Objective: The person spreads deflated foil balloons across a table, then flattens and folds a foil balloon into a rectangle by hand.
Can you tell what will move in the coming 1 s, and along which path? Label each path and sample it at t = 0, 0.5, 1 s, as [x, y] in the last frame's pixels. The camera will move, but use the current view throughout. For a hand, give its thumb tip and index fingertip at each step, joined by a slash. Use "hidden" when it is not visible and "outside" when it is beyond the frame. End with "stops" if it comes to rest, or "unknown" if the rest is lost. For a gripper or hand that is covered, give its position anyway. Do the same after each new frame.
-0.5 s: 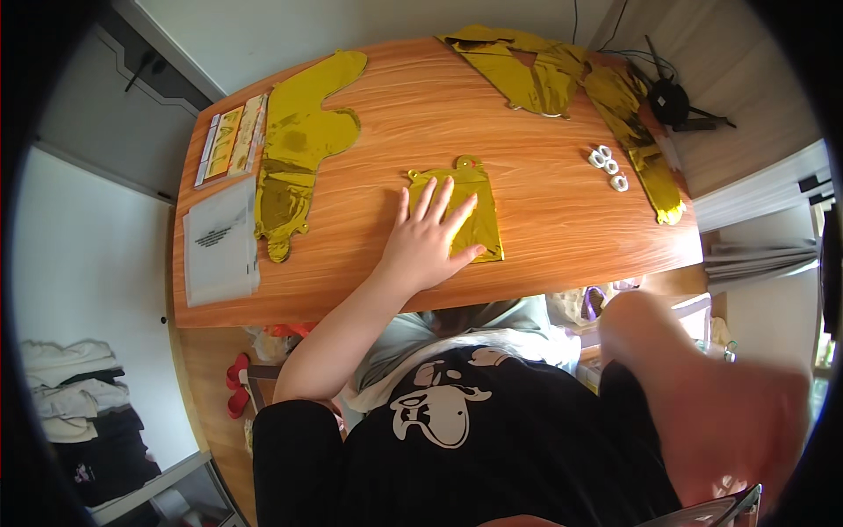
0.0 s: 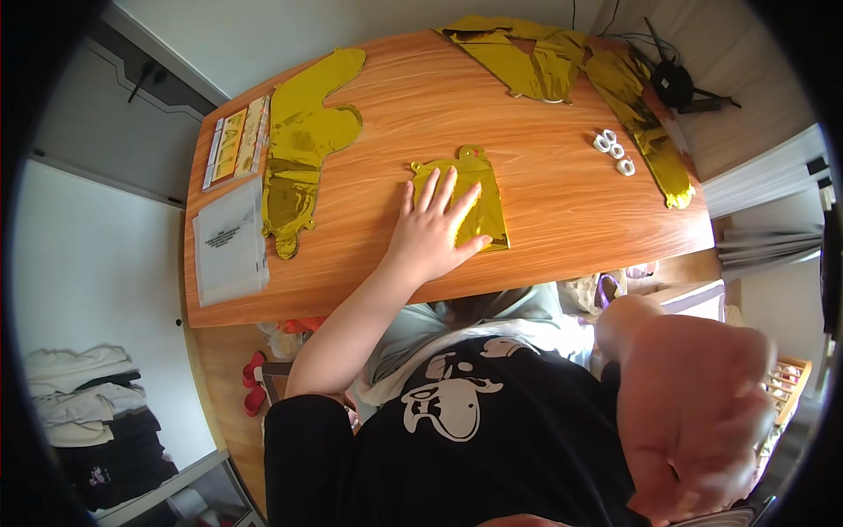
right hand: [611, 485]/[625, 495] [490, 236]/[480, 171] [497, 254]/[482, 172]

